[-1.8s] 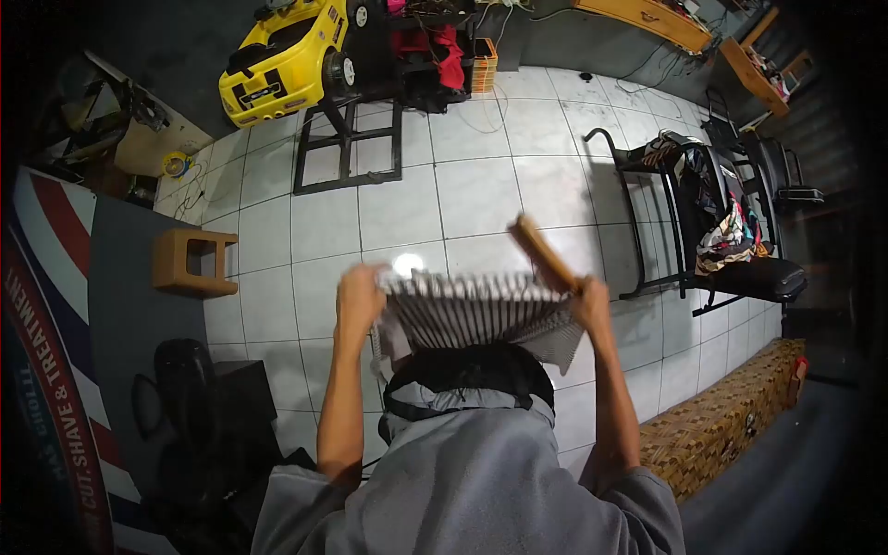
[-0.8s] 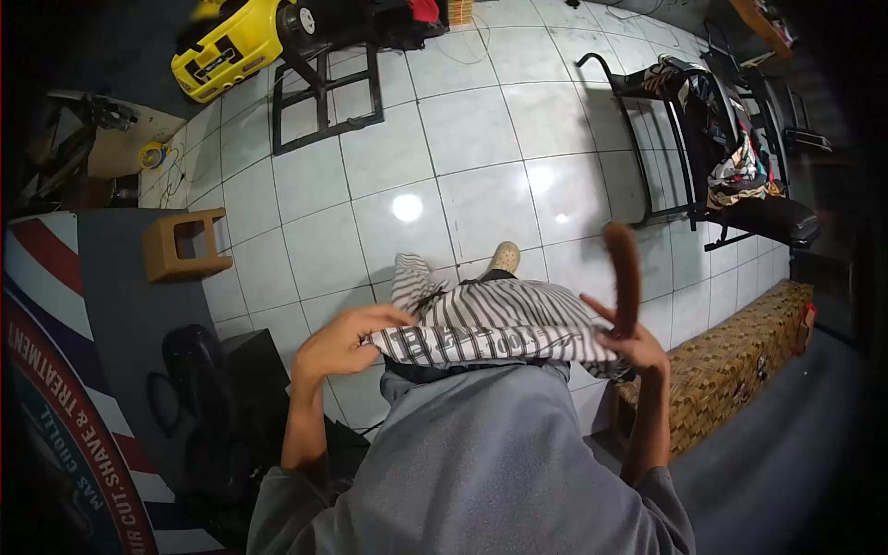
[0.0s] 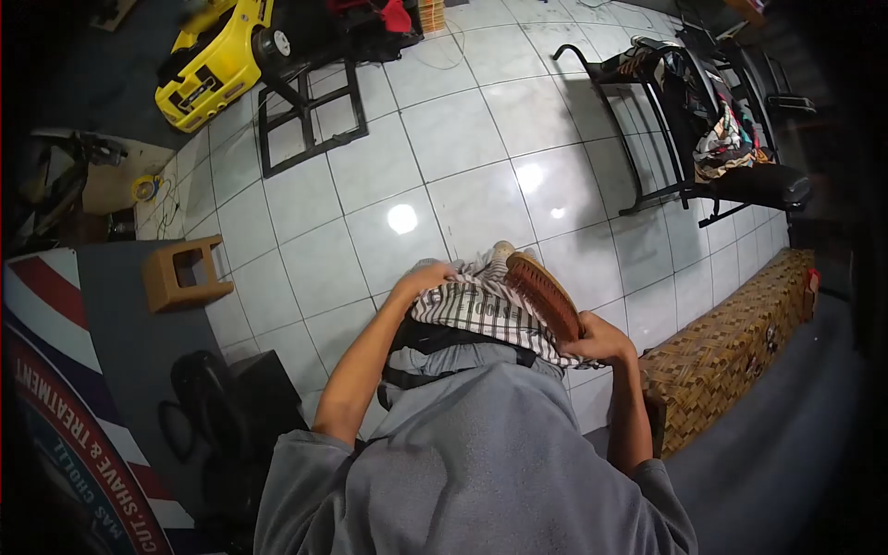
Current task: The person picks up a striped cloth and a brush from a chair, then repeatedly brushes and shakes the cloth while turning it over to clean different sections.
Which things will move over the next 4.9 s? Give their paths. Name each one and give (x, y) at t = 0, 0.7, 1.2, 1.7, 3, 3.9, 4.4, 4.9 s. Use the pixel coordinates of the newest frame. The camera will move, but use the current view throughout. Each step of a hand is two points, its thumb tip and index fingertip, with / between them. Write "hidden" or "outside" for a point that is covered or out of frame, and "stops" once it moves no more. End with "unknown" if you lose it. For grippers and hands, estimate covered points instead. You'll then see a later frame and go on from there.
striped cloth with black collar: (479, 308) (461, 244) (471, 277) (470, 274) (536, 254) (567, 143) (602, 153) (605, 162)
wooden hand brush: (547, 300) (537, 264) (574, 298) (615, 254) (479, 215) (573, 86) (537, 243) (501, 143)
left hand: (460, 287)/(459, 285) (427, 290)/(433, 275) (385, 348)/(386, 340) (360, 316)/(355, 309) (489, 231)/(491, 235) (563, 62)/(523, 71) (553, 68)/(537, 83) (564, 110)/(547, 91)
right hand: (563, 348)/(562, 339) (575, 301)/(566, 294) (599, 331)/(600, 318) (603, 302)/(607, 297) (490, 272)/(495, 256) (603, 180)/(586, 147) (543, 250)/(541, 246) (540, 209)/(541, 168)

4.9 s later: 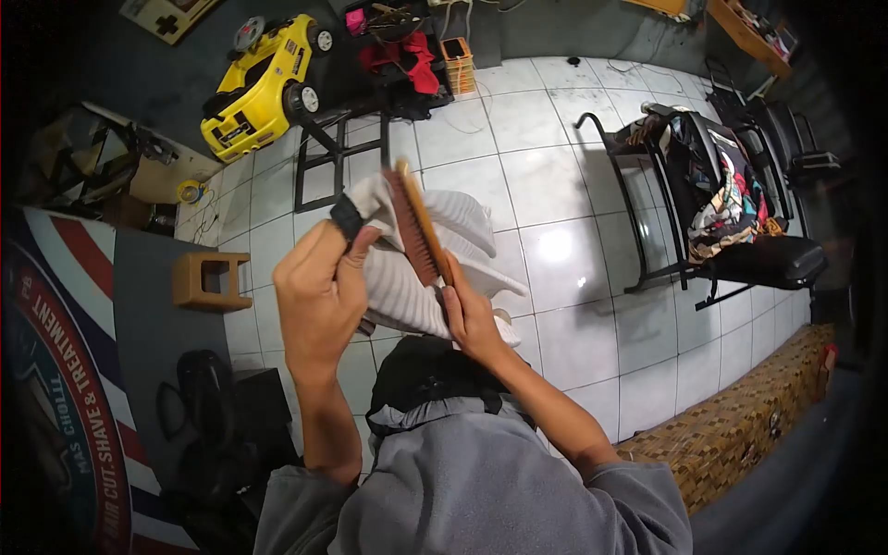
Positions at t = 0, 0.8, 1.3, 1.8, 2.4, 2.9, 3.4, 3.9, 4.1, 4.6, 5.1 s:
striped cloth with black collar: (413, 266) (298, 272) (288, 280) (255, 279) (275, 284) (318, 295) (311, 312) (344, 322) (352, 300) (386, 286) (268, 272)
wooden hand brush: (420, 230) (374, 249) (455, 249) (473, 325) (377, 270) (422, 238) (477, 325) (395, 220) (475, 180) (447, 152) (497, 338)
left hand: (367, 229)/(359, 214) (239, 255)/(249, 225) (203, 259)/(222, 221) (201, 264)/(175, 243) (220, 268)/(186, 250) (278, 308)/(240, 313) (249, 369)/(226, 355) (307, 346)/(290, 336) (311, 305)/(321, 273) (376, 265)/(376, 268) (210, 224)/(223, 216)
right hand: (452, 291)/(456, 254) (413, 307)/(407, 272) (472, 289)/(473, 271) (479, 338)/(479, 316) (419, 321)/(412, 289) (452, 287)/(446, 272) (485, 338)/(498, 335) (390, 315)/(407, 301) (408, 269)/(433, 267) (442, 241)/(441, 263) (501, 344)/(511, 356)

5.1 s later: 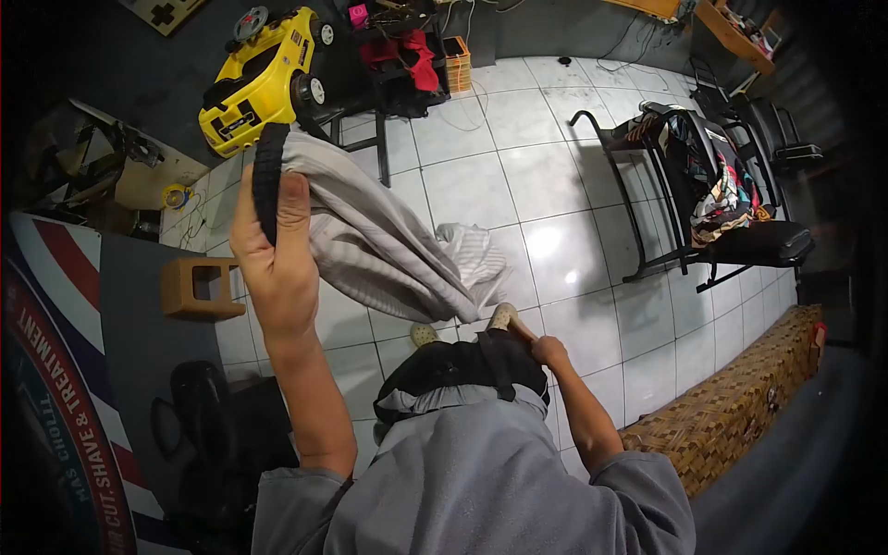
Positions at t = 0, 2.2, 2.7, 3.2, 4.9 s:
striped cloth with black collar: (377, 239) (368, 221) (389, 236) (319, 291) (311, 283)
wooden hand brush: (520, 327) (478, 307) (458, 182) (483, 284) (489, 290)
left hand: (302, 175)/(311, 170) (284, 260)/(248, 209) (326, 255)/(332, 211) (232, 342)/(273, 298) (204, 306)/(190, 256)
right hand: (526, 332)/(534, 344) (490, 328)/(498, 330) (468, 262)/(458, 272) (479, 303)/(481, 311) (504, 302)/(511, 307)

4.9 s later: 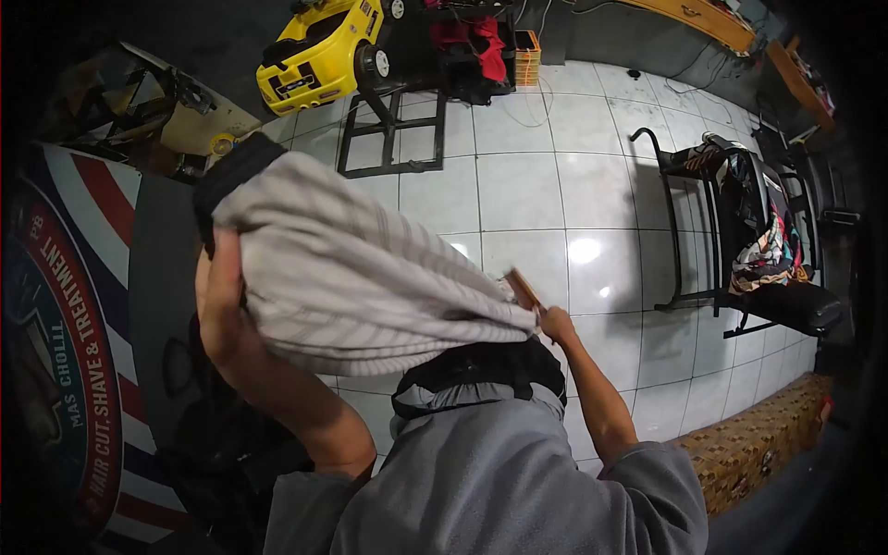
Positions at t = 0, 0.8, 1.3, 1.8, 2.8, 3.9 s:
striped cloth with black collar: (358, 275) (376, 279) (372, 255) (417, 226) (431, 225) (453, 239)
wooden hand brush: (524, 293) (509, 265) (508, 311) (506, 195) (484, 249) (540, 291)
left hand: (241, 283)/(233, 228) (250, 210)/(262, 183) (271, 179)/(275, 150) (351, 155)/(320, 133) (358, 170)/(298, 157) (383, 189)/(384, 119)
right hand: (538, 308)/(543, 314) (518, 297)/(520, 302) (508, 323)/(512, 320) (509, 289)/(503, 287) (504, 295)/(512, 295) (546, 311)/(542, 324)

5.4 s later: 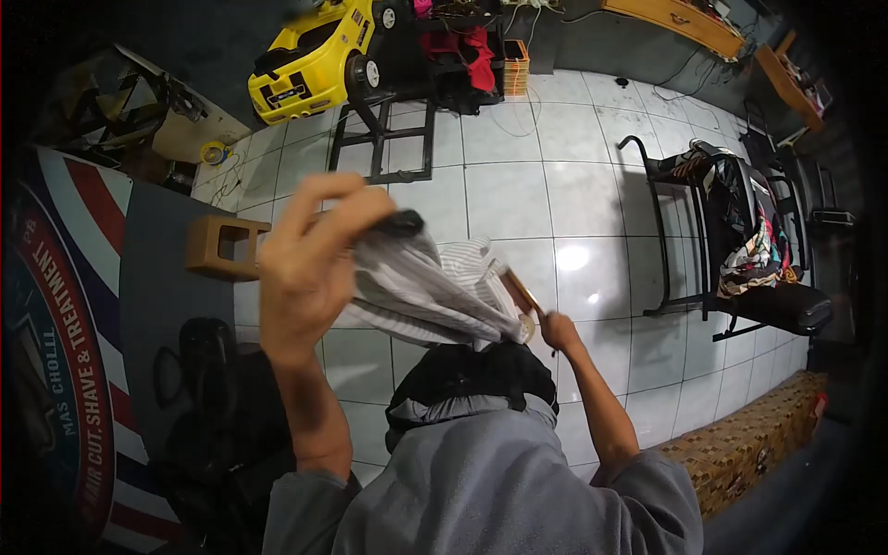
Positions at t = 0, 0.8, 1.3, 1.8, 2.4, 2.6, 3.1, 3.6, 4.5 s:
striped cloth with black collar: (423, 289) (395, 286) (338, 297) (355, 297) (398, 262) (436, 282) (413, 272) (347, 255) (381, 274)
wooden hand brush: (522, 293) (523, 296) (469, 307) (464, 215) (479, 220) (540, 192) (368, 334) (445, 252) (487, 203)
left hand: (349, 219)/(365, 190) (360, 264)/(336, 263) (273, 277)/(252, 276) (289, 272)/(298, 263) (335, 203)/(327, 187) (368, 260)/(360, 229) (318, 217)/(302, 199) (287, 236)/(285, 192) (314, 234)/(312, 223)
right hand: (538, 316)/(542, 322) (549, 321)/(554, 330) (494, 329)/(502, 325) (448, 312)/(463, 275) (472, 295)/(483, 283) (518, 265)/(528, 260) (441, 381)/(435, 370) (468, 330)/(466, 324) (494, 287)/(484, 299)

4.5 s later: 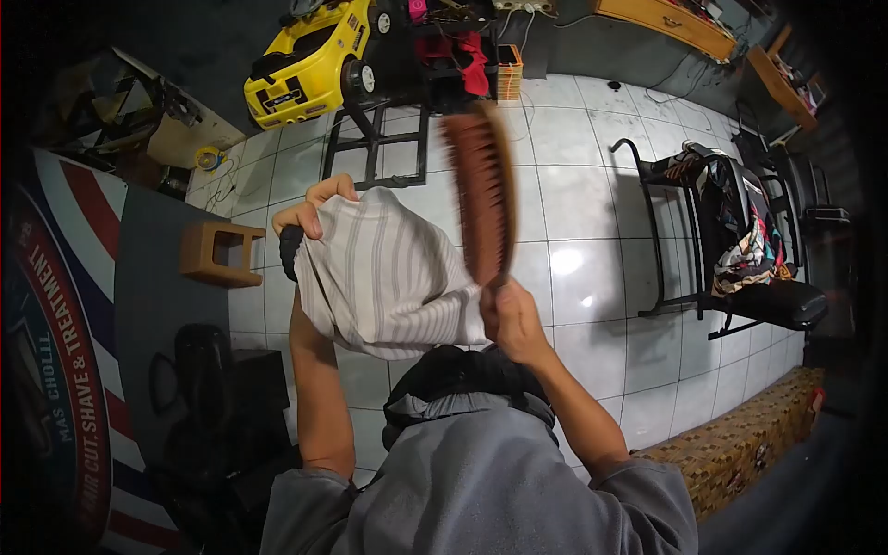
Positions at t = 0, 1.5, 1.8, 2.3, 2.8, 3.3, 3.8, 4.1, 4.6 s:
striped cloth with black collar: (386, 275) (320, 282) (289, 237) (331, 252) (293, 254) (328, 279) (467, 287) (416, 256) (505, 285)
wooden hand brush: (486, 205) (481, 217) (457, 331) (457, 226) (506, 292) (480, 312) (473, 266) (468, 231) (536, 131)
left hand: (319, 234)/(317, 224) (249, 236)/(260, 236) (222, 193)/(236, 167) (303, 179)/(300, 158) (250, 141)/(234, 135) (250, 109)/(259, 129) (442, 253)/(470, 233) (317, 190)/(347, 144) (495, 251)/(508, 214)
right hand: (494, 288)/(484, 300) (479, 301)/(469, 303) (468, 347)/(475, 346) (440, 307)/(428, 316) (511, 318)/(516, 325) (498, 331)/(505, 328) (460, 318)/(486, 267) (496, 296)/(500, 279) (534, 274)/(554, 247)

